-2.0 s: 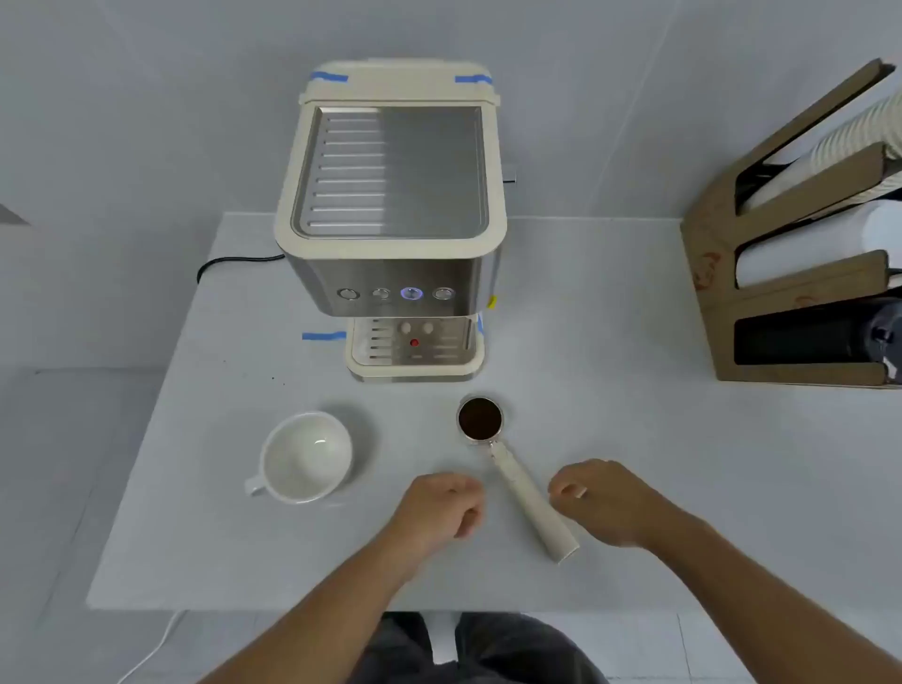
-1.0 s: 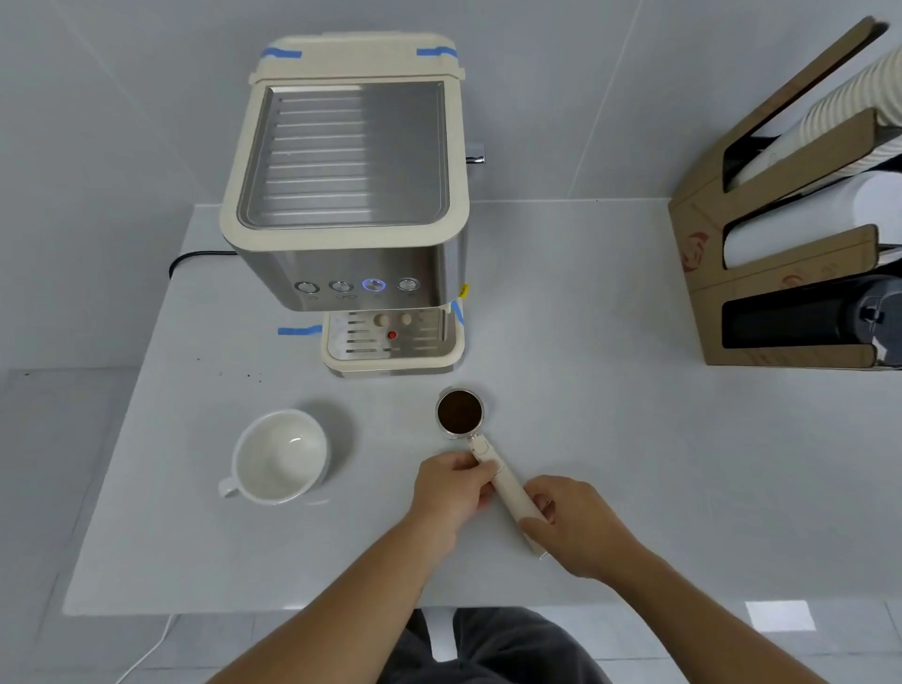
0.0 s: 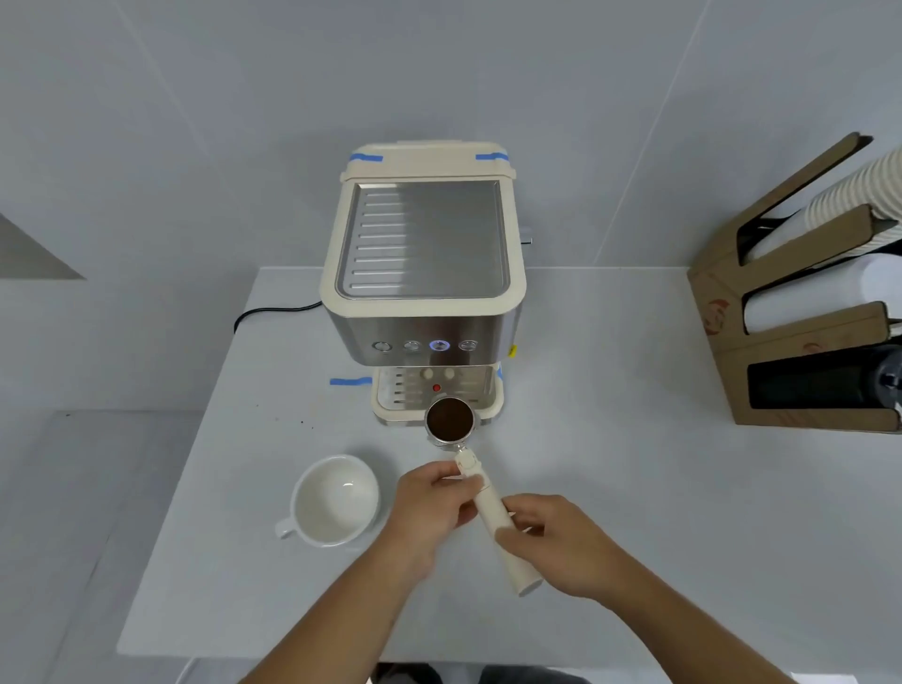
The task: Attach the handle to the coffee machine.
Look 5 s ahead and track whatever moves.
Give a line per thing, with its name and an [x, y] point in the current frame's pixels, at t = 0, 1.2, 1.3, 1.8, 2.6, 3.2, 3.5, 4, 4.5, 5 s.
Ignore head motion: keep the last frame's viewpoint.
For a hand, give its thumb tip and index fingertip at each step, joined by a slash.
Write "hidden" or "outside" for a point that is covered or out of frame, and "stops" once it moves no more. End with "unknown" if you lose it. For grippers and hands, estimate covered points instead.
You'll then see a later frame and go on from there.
portafilter with cream handle: [481, 489] [442, 479] [439, 474] [426, 441] [422, 405] [403, 393] [386, 386] [356, 376] [357, 376] [403, 392]
left hand: [481, 481]/[479, 471] [394, 455]/[395, 440] [376, 421]/[379, 404] [415, 268]/[420, 256] [442, 256]/[446, 209] stops
right hand: [495, 529]/[487, 527] [439, 539]/[431, 510] [435, 530]/[427, 502] [414, 483]/[412, 455] [407, 438]/[402, 409] [381, 417]/[385, 392] [352, 404]/[369, 381] [324, 373]/[352, 359] [326, 382]/[354, 358] [371, 419]/[378, 383]

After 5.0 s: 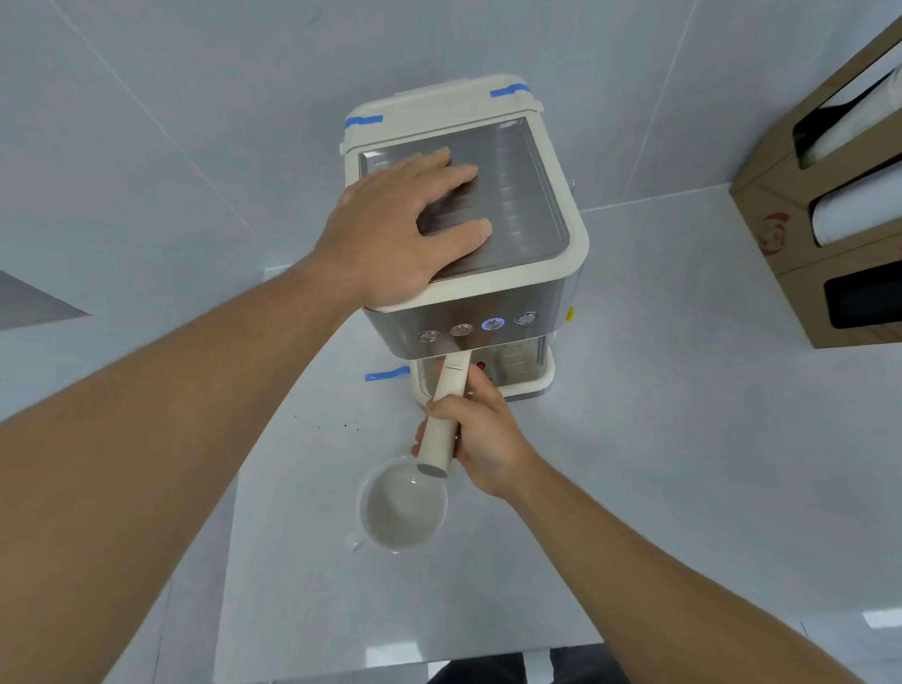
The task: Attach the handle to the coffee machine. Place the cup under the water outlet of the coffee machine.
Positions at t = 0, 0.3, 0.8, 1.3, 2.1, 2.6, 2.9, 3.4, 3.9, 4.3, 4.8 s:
portafilter with cream handle: [452, 379] [457, 378] [477, 379] [483, 377] stops
white ceramic cup: [403, 505] [403, 505] [403, 505] [403, 505] [403, 505] [403, 505] [403, 505] [397, 505] [395, 505] [408, 489] [463, 448]
left hand: [485, 219]/[473, 166] [483, 220]/[479, 167] [480, 225]/[477, 172] [480, 225]/[478, 170] [471, 221]/[474, 185] [333, 298]/[345, 291] [332, 410]/[342, 409] [346, 521]/[354, 519] [365, 525]/[373, 502] [372, 503]/[380, 482] [430, 452]/[436, 435]
right hand: [427, 416]/[424, 374] [433, 408]/[433, 384] [455, 420]/[447, 387] [465, 427]/[450, 389] [473, 412]/[461, 388] [521, 428]/[500, 429] [496, 479]/[490, 472] [442, 502]/[440, 492] [440, 500]/[430, 482] [456, 491]/[442, 476] [516, 453]/[500, 441]

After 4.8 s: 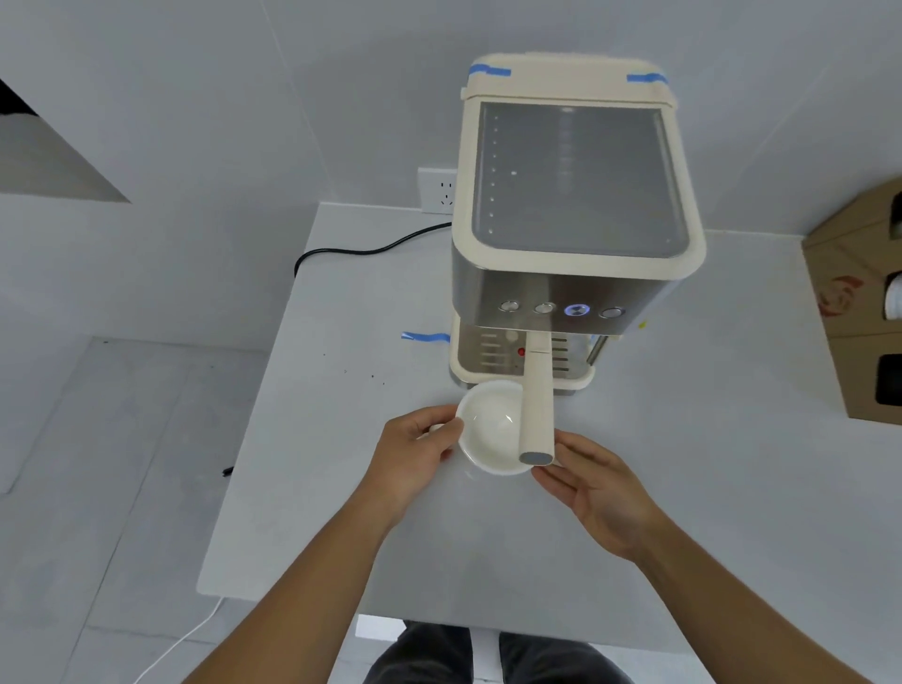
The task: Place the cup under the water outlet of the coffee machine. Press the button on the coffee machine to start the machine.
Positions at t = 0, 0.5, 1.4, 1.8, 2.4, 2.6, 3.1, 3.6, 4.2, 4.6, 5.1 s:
white ceramic cup: [500, 426] [530, 389] [535, 351] [535, 346] [534, 344] [535, 342] [537, 339] [536, 338] [541, 348] stops
left hand: [463, 422]/[473, 407] [489, 386]/[499, 376] [488, 341]/[491, 345] [485, 340]/[488, 344] [487, 346]/[487, 352] [488, 338]/[488, 344] [495, 337]/[498, 337] [484, 335]/[490, 345] [427, 349]/[444, 346] [487, 240]/[502, 221] [531, 267]/[530, 198]
right hand: [552, 444]/[534, 428] [576, 410]/[561, 391] [564, 384]/[566, 357] [565, 385]/[566, 357] [566, 379]/[567, 355] [567, 373]/[566, 352] [563, 372]/[565, 346] [568, 371]/[564, 358] [678, 359]/[656, 340] [682, 259]/[663, 209] [583, 303]/[578, 229]

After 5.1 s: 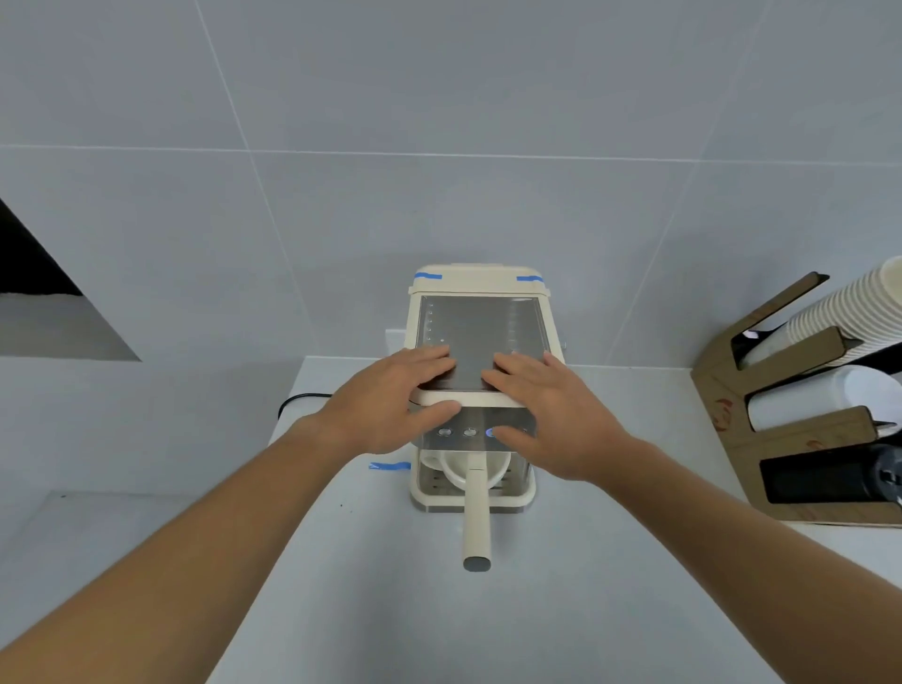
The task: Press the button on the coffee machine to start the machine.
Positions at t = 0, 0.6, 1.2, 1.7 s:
right hand: [493, 425]/[485, 374] [495, 437]/[488, 380] [500, 404]/[486, 367] [512, 399]/[506, 400]

